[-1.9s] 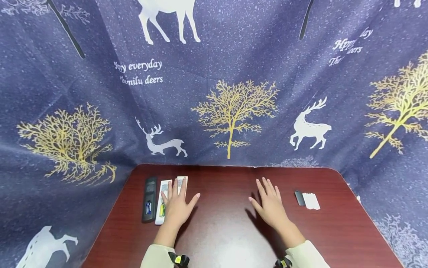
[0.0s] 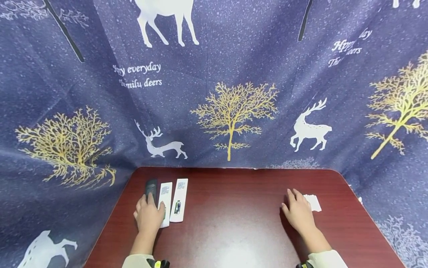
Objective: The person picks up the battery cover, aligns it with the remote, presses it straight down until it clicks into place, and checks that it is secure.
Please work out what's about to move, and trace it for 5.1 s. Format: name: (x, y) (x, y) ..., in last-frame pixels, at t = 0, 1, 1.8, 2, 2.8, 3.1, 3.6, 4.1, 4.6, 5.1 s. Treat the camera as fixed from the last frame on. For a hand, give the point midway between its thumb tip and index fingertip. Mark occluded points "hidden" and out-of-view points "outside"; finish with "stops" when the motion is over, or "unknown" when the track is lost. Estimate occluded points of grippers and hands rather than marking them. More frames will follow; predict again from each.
black battery cover: (300, 200) (300, 200) (298, 197) (298, 197) (295, 197) stops
left hand: (153, 199) (146, 204) (146, 205) (145, 205) (146, 206) (144, 205) (141, 205) (140, 205) (139, 205) (137, 203)
right hand: (286, 197) (301, 199) (299, 204) (299, 204) (298, 203) (297, 203) (297, 204) (295, 204) (295, 202) (293, 200)

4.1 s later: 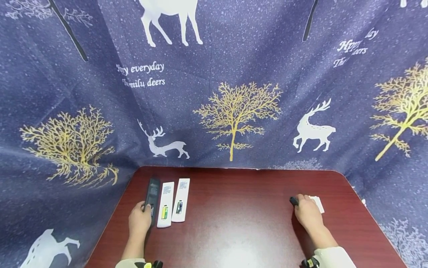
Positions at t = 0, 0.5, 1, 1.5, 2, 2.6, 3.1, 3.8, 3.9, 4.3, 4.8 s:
black remote control: (152, 200) (151, 201) (149, 200) (152, 199) (157, 198) (165, 197) (170, 197) (175, 199) (175, 199) (177, 199) (183, 200)
black battery cover: (294, 201) (295, 201) (295, 201) (294, 200) (291, 199) (287, 199) (282, 201) (276, 202) (276, 202) (272, 203) (266, 203)
left hand: (142, 204) (141, 205) (139, 202) (143, 200) (149, 200) (156, 199) (162, 200) (168, 203) (169, 204) (172, 205) (178, 206)
right hand: (298, 205) (297, 204) (296, 201) (294, 200) (292, 200) (287, 199) (282, 200) (276, 201) (276, 202) (272, 202) (266, 203)

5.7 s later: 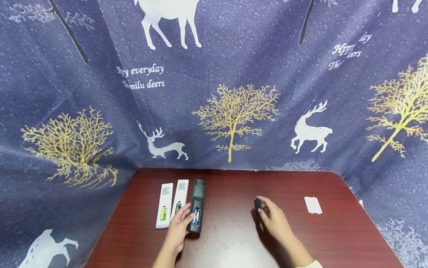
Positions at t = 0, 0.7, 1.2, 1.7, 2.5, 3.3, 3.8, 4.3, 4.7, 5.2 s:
black remote control: (197, 205) (204, 205) (207, 203) (212, 204) (216, 204) (219, 204) (222, 204) stops
black battery cover: (258, 205) (253, 206) (248, 207) (242, 209) (234, 211) (229, 211) (225, 213) (223, 216) stops
left hand: (191, 209) (198, 210) (202, 211) (206, 213) (212, 215) (214, 216) (216, 217) (217, 217) stops
right hand: (258, 205) (253, 206) (248, 206) (242, 208) (234, 208) (230, 208) (226, 211) stops

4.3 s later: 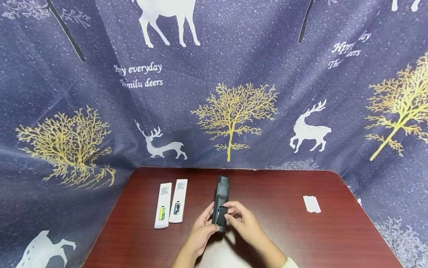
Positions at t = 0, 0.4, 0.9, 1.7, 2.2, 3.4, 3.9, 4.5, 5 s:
right hand: (224, 212) (223, 213) (224, 212) (224, 212) (228, 204) stops

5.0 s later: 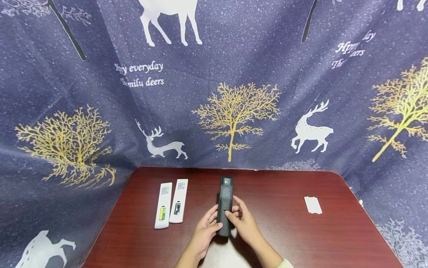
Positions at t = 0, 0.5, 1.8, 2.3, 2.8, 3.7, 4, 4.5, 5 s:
right hand: (229, 205) (227, 207) (226, 213) stops

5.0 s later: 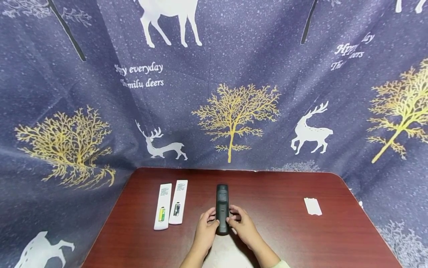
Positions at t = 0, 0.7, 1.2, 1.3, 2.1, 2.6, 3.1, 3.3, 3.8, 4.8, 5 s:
left hand: (217, 216) (214, 213) (211, 210) (210, 209) (205, 205) (201, 204) (199, 203) (197, 202) (193, 203) (186, 202) (184, 201)
right hand: (227, 214) (228, 214) (232, 212) (233, 211) (237, 209) (242, 208) (245, 207) (246, 207) (248, 206) (253, 204) (254, 204)

